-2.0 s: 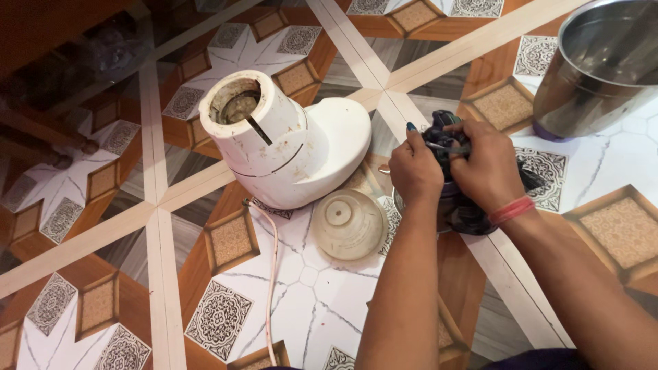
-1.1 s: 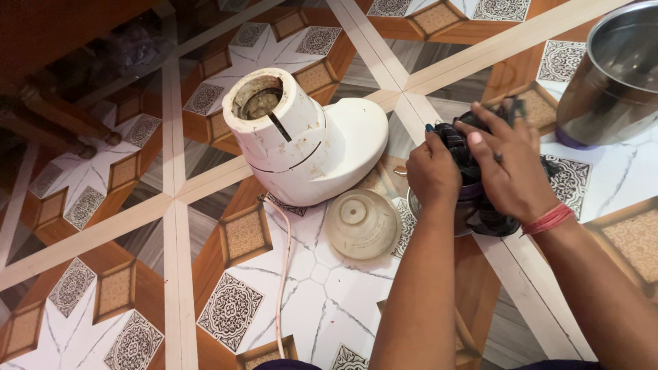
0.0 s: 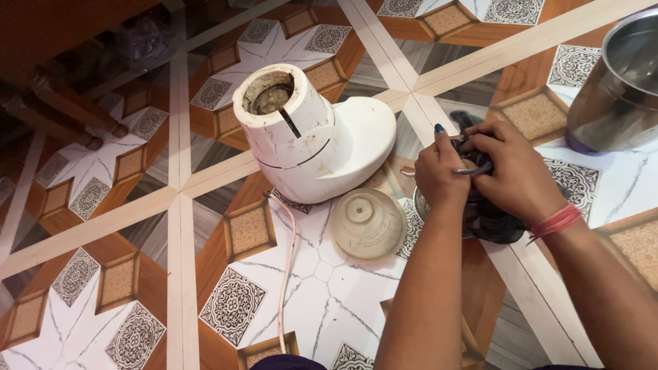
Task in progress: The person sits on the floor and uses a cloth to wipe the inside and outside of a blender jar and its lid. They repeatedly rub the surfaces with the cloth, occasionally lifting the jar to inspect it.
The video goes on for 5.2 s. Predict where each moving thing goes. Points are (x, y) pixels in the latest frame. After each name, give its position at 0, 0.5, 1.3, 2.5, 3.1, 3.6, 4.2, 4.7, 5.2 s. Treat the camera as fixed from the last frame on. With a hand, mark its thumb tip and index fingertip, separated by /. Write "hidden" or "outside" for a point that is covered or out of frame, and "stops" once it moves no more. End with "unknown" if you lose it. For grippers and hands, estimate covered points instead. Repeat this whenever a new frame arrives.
dark striped cloth: (487, 190) (494, 190) (498, 186) (483, 180) (510, 170) (487, 190) (487, 190) (480, 183) (490, 189)
right hand: (472, 174)/(468, 144) (470, 176)/(469, 153) (477, 162)/(483, 144) (458, 166)/(465, 149) (513, 123)/(540, 112) (468, 181)/(468, 150) (466, 176)/(465, 146) (462, 164)/(468, 143) (466, 162)/(464, 150)

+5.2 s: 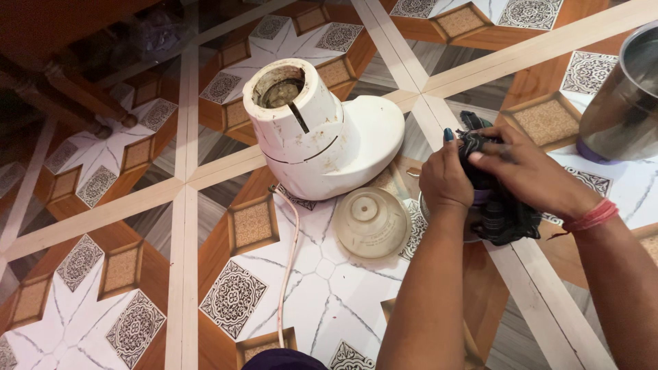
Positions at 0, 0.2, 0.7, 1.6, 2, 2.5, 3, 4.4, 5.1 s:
dark striped cloth: (501, 192) (497, 192) (490, 190) (496, 201) (485, 195) (495, 195) (489, 195) (494, 195) (495, 196)
right hand: (476, 164)/(475, 152) (478, 174)/(475, 159) (472, 172)/(468, 154) (485, 175)/(488, 152) (482, 157)/(494, 149) (487, 171)/(493, 150) (484, 157)/(497, 148) (488, 166)/(496, 148) (483, 166)/(496, 147)

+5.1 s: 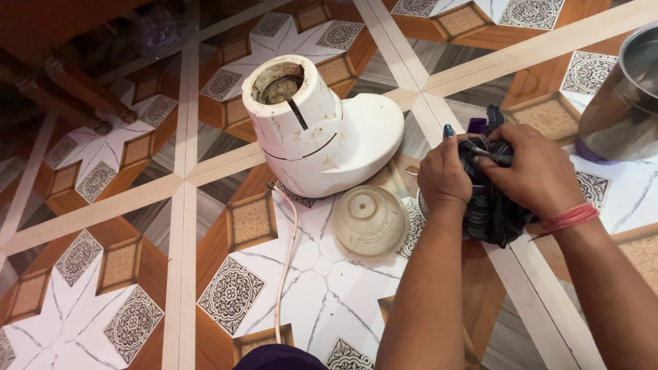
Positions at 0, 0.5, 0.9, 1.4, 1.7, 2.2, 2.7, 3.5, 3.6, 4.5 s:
dark striped cloth: (493, 193) (527, 173) (508, 199) (496, 224) (499, 217) (496, 212) (500, 194) (491, 209) (494, 208) (502, 190)
right hand: (481, 163)/(494, 144) (537, 133)/(555, 109) (503, 169)/(494, 145) (481, 183)/(501, 181) (489, 180)/(494, 169) (491, 179)/(499, 166) (492, 155)/(501, 139) (480, 181)/(491, 165) (483, 180)/(495, 159) (506, 126)/(514, 125)

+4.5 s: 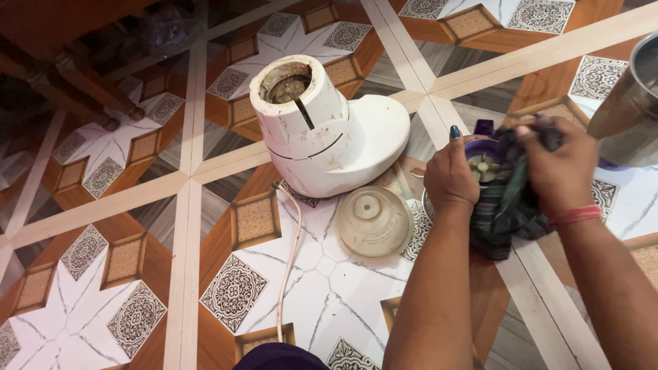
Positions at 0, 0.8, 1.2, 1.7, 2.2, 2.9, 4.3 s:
dark striped cloth: (512, 193) (516, 223) (504, 208) (513, 209) (511, 214) (512, 231) (505, 209)
right hand: (519, 128)/(527, 127) (520, 157)/(510, 163) (521, 146)/(510, 146) (521, 141)/(510, 147) (514, 141)/(502, 135) (521, 156)/(513, 171) (502, 155)/(502, 136)

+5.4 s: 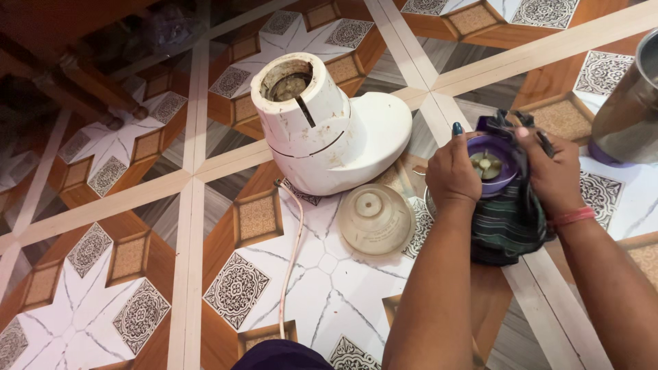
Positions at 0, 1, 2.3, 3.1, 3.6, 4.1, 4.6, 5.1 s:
dark striped cloth: (510, 206) (516, 234) (506, 213) (510, 202) (507, 209) (509, 199) (503, 202) (504, 201)
right hand: (519, 138)/(507, 143) (518, 158)/(527, 167) (489, 175)/(505, 157) (503, 150)/(510, 137) (493, 169)/(499, 156) (499, 155)/(505, 133) (484, 171)/(486, 150) (489, 175)/(492, 157)

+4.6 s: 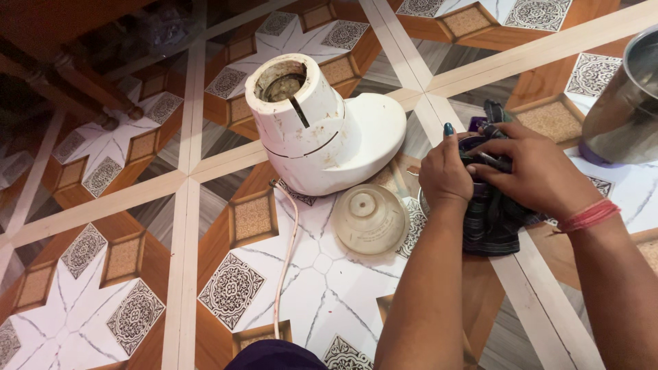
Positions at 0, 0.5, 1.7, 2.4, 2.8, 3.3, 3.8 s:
right hand: (478, 171)/(480, 149) (484, 174)/(486, 156) (478, 154)/(487, 143) (480, 169)/(496, 150) (480, 159)/(500, 143) (474, 165)/(477, 141) (485, 143)/(489, 129)

